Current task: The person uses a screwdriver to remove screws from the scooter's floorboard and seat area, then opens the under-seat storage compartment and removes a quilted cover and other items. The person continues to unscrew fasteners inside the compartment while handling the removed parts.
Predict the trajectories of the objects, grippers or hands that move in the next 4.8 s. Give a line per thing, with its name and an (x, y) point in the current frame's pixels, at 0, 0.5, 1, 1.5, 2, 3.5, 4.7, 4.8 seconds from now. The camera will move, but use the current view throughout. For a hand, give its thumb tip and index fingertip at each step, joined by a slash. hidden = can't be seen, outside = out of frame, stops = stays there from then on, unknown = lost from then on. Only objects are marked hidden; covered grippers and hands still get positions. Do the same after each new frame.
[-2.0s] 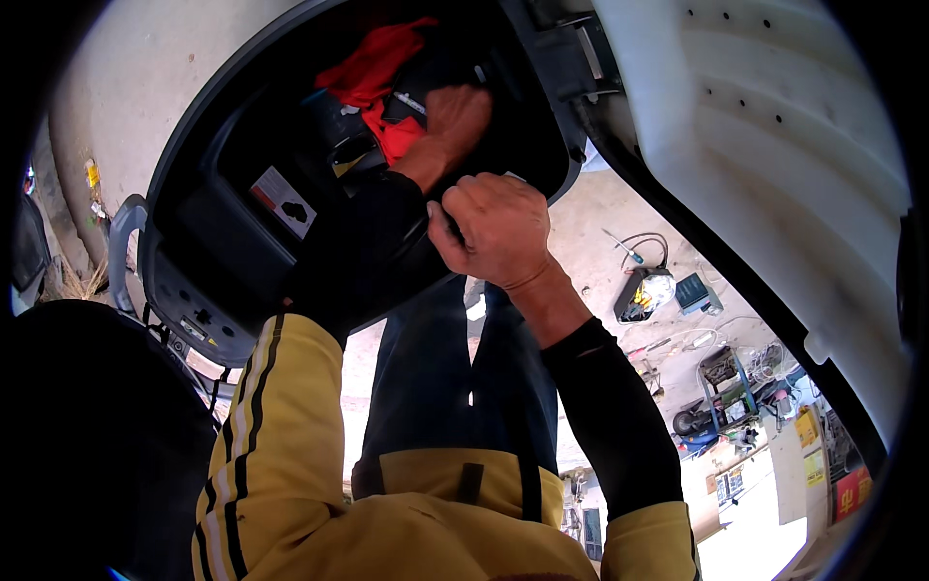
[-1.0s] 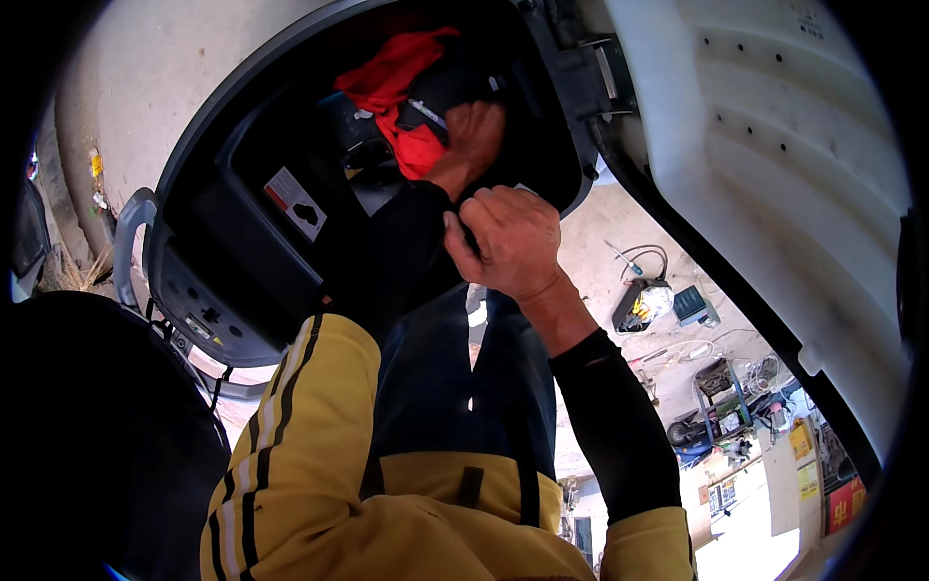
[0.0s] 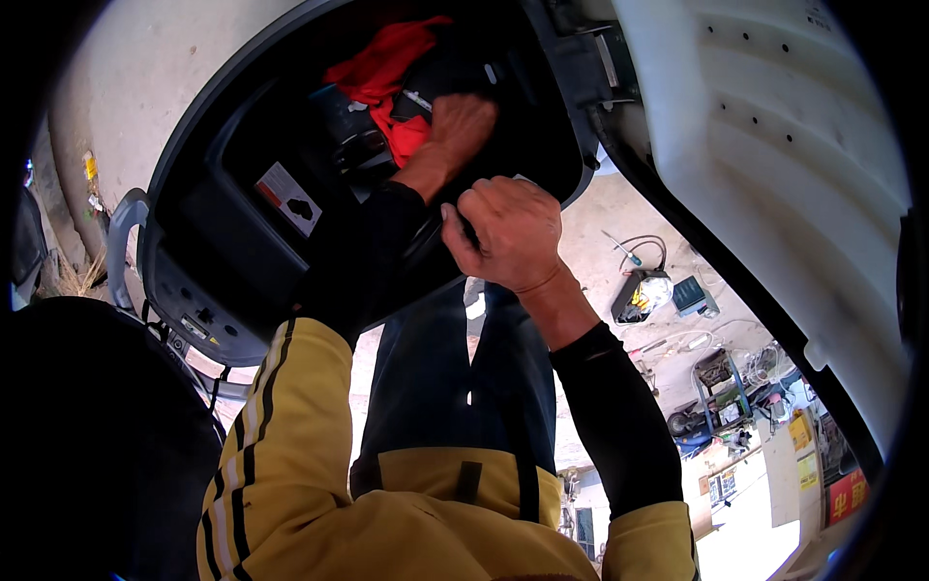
left hand: (482, 115)/(480, 119) (487, 112)/(487, 112) (460, 81)/(462, 85) (480, 84)/(473, 80) (460, 86)/(457, 80) (452, 174)/(462, 169) (162, 299)/(157, 286) (165, 289)/(162, 277)
right hand: (452, 205)/(478, 223) (453, 206)/(479, 223) (452, 209)/(479, 226) (453, 208)/(480, 225) (455, 208)/(482, 225) (452, 202)/(449, 166) (195, 272)/(184, 266) (197, 260)/(186, 255)

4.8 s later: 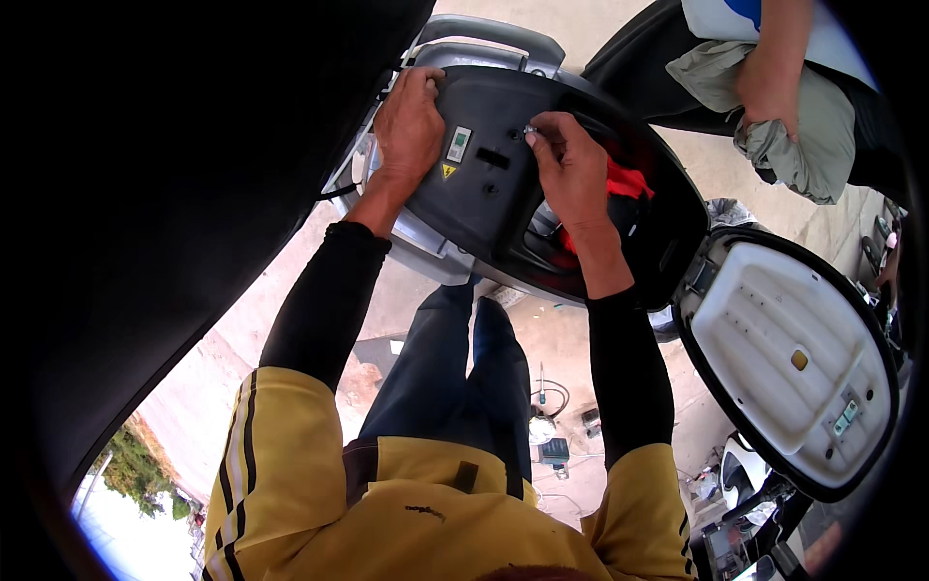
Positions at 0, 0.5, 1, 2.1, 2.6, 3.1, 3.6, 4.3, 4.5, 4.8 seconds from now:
left hand: (430, 86)/(438, 78) (435, 82)/(443, 75) (437, 82)/(444, 74) (437, 80)/(443, 72) (427, 79)/(431, 69) (404, 76)/(410, 68) (399, 52)/(398, 50) outside (213, 150)/(201, 138) (264, 325)/(258, 311)
right hand: (532, 138)/(534, 126) (526, 139)/(524, 132) (525, 132)/(528, 129) (526, 142)/(527, 137) (517, 141)/(517, 132) (496, 136)/(504, 133) (512, 176)/(533, 165) (494, 413)/(498, 412) (512, 403)/(522, 400) (533, 396)/(543, 392)

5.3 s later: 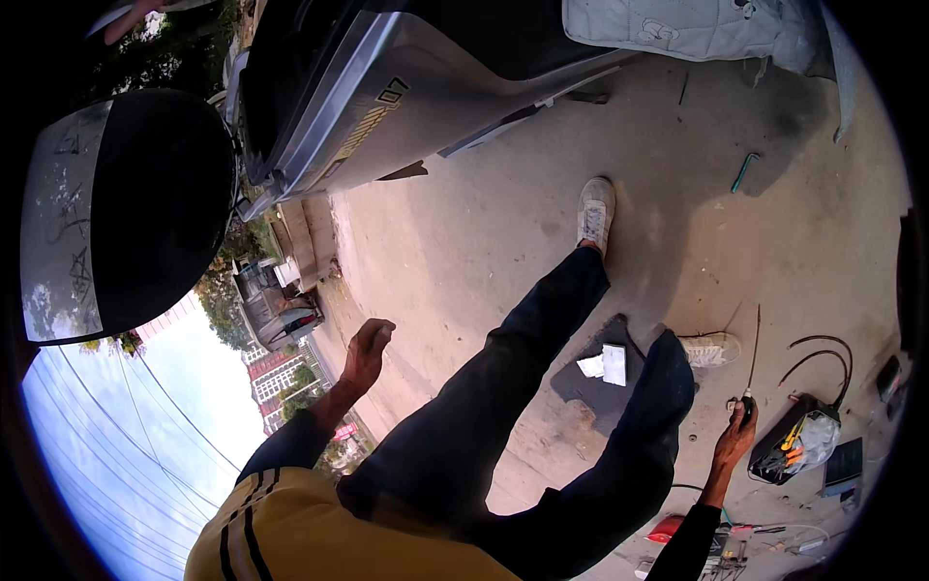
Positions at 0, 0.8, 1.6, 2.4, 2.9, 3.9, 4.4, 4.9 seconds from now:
screwdriver with dark green handle: (750, 382) (150, 82) (179, 80) (168, 104) (179, 105) (155, 128) (179, 118) (187, 104)
small silver screw: hidden (232, 114) hidden (259, 102) (258, 101) (134, 192) (157, 170) (168, 162)
left hand: (386, 329)/(391, 329) (235, 148)/(244, 138) (275, 92)/(269, 87) (271, 95)/(267, 91) (270, 93)/(265, 92) (273, 104)/(263, 95) (276, 91)/(268, 90) (274, 92)/(266, 90)
right hand: (741, 403)/(746, 399) (90, 151)/(79, 145) (136, 126)/(129, 129) (134, 153)/(130, 136) (131, 140)/(131, 131) (125, 171)/(126, 153) (145, 141)/(145, 129) (150, 128)/(150, 115)

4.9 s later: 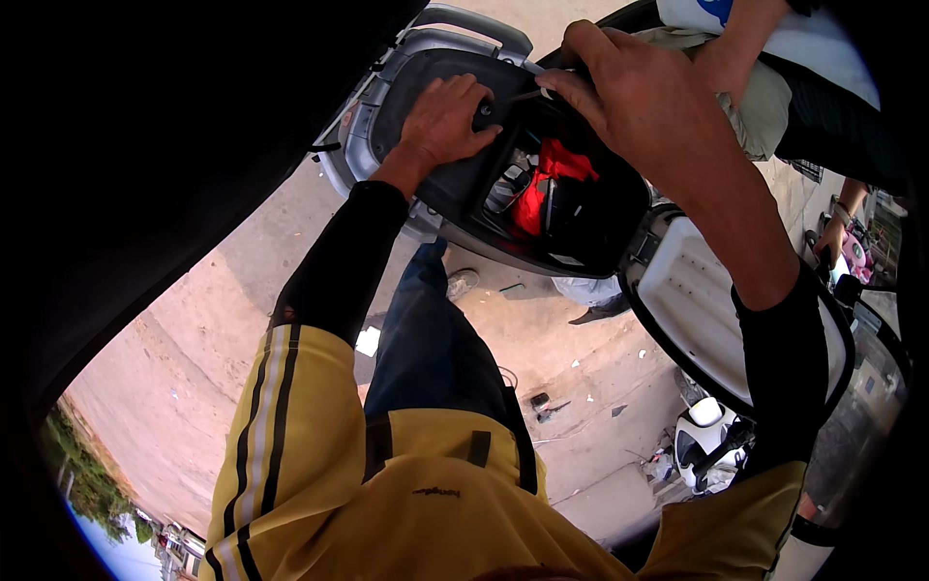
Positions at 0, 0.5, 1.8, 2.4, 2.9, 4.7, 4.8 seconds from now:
screwdriver with dark green handle: (544, 92) (541, 84) (553, 98) stops
left hand: (494, 128)/(488, 101) (490, 127)/(483, 100) (473, 107)/(480, 90) (484, 99)/(482, 92) stops
right hand: (570, 82)/(583, 60) (556, 87)/(568, 54) (578, 93)/(592, 67) (573, 100)/(584, 68) (584, 100)/(605, 75) (571, 101)/(590, 69) (568, 109)/(583, 73)

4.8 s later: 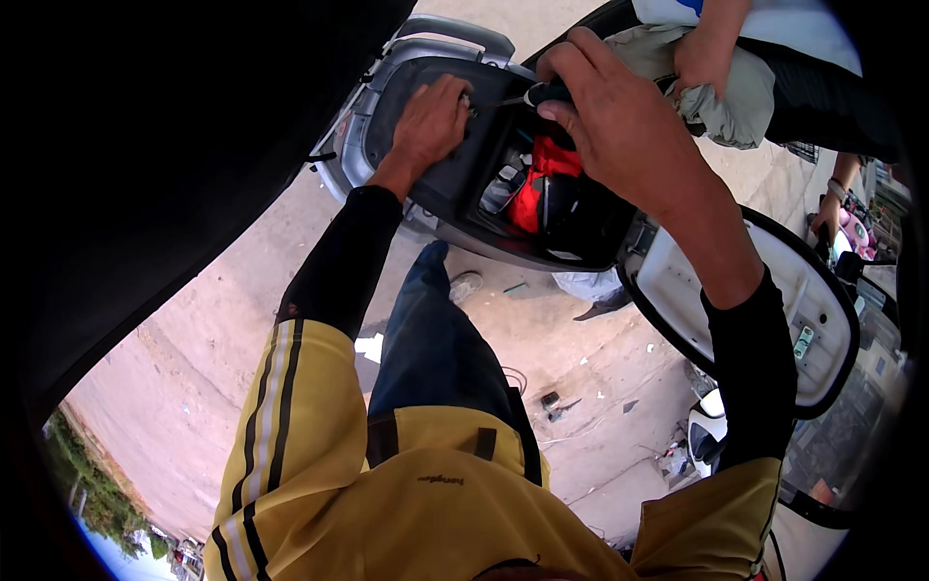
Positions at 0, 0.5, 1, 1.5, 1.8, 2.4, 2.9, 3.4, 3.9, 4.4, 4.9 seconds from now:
screwdriver with dark green handle: (533, 96) (524, 84) (531, 100) (532, 98) (538, 97) (535, 105) (534, 112) (533, 97) (546, 130) (558, 163) (542, 161)
small silver screw: (464, 99) (459, 97) (456, 89) (431, 147) (444, 159) (450, 157) stops
left hand: (464, 101)/(467, 91) (462, 100)/(461, 88) (457, 95)/(456, 82) (431, 152)/(429, 142) (438, 163)/(445, 152) (443, 162)/(440, 150) (447, 158)/(445, 153) stops
right hand: (542, 103)/(554, 67) (533, 87)/(559, 65) (545, 92)/(563, 68) (533, 95)/(560, 79) (548, 83)/(568, 63) (557, 93)/(558, 69) (540, 101)/(548, 81) (558, 96)/(579, 87) (553, 86)/(566, 73) (582, 159)/(591, 138) (560, 161)/(575, 137)

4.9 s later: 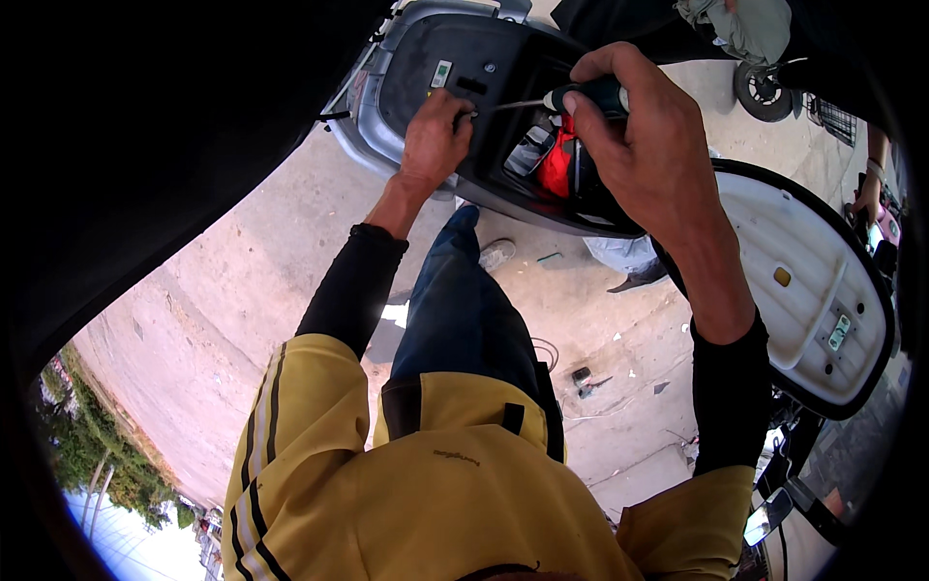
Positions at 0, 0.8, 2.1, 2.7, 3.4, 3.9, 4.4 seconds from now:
screwdriver with dark green handle: (555, 100) (558, 95) (501, 101) (477, 105) (479, 82) (468, 97) hidden
small silver screw: (473, 115) (473, 116) (472, 114) (475, 112) (474, 116) (450, 128) hidden
right hand: (575, 100)/(589, 75) (576, 82)/(589, 62) (538, 100)/(533, 77) (506, 117)/(495, 82) (512, 71)/(479, 48) (518, 100)/(494, 48) (504, 110)/(472, 71)

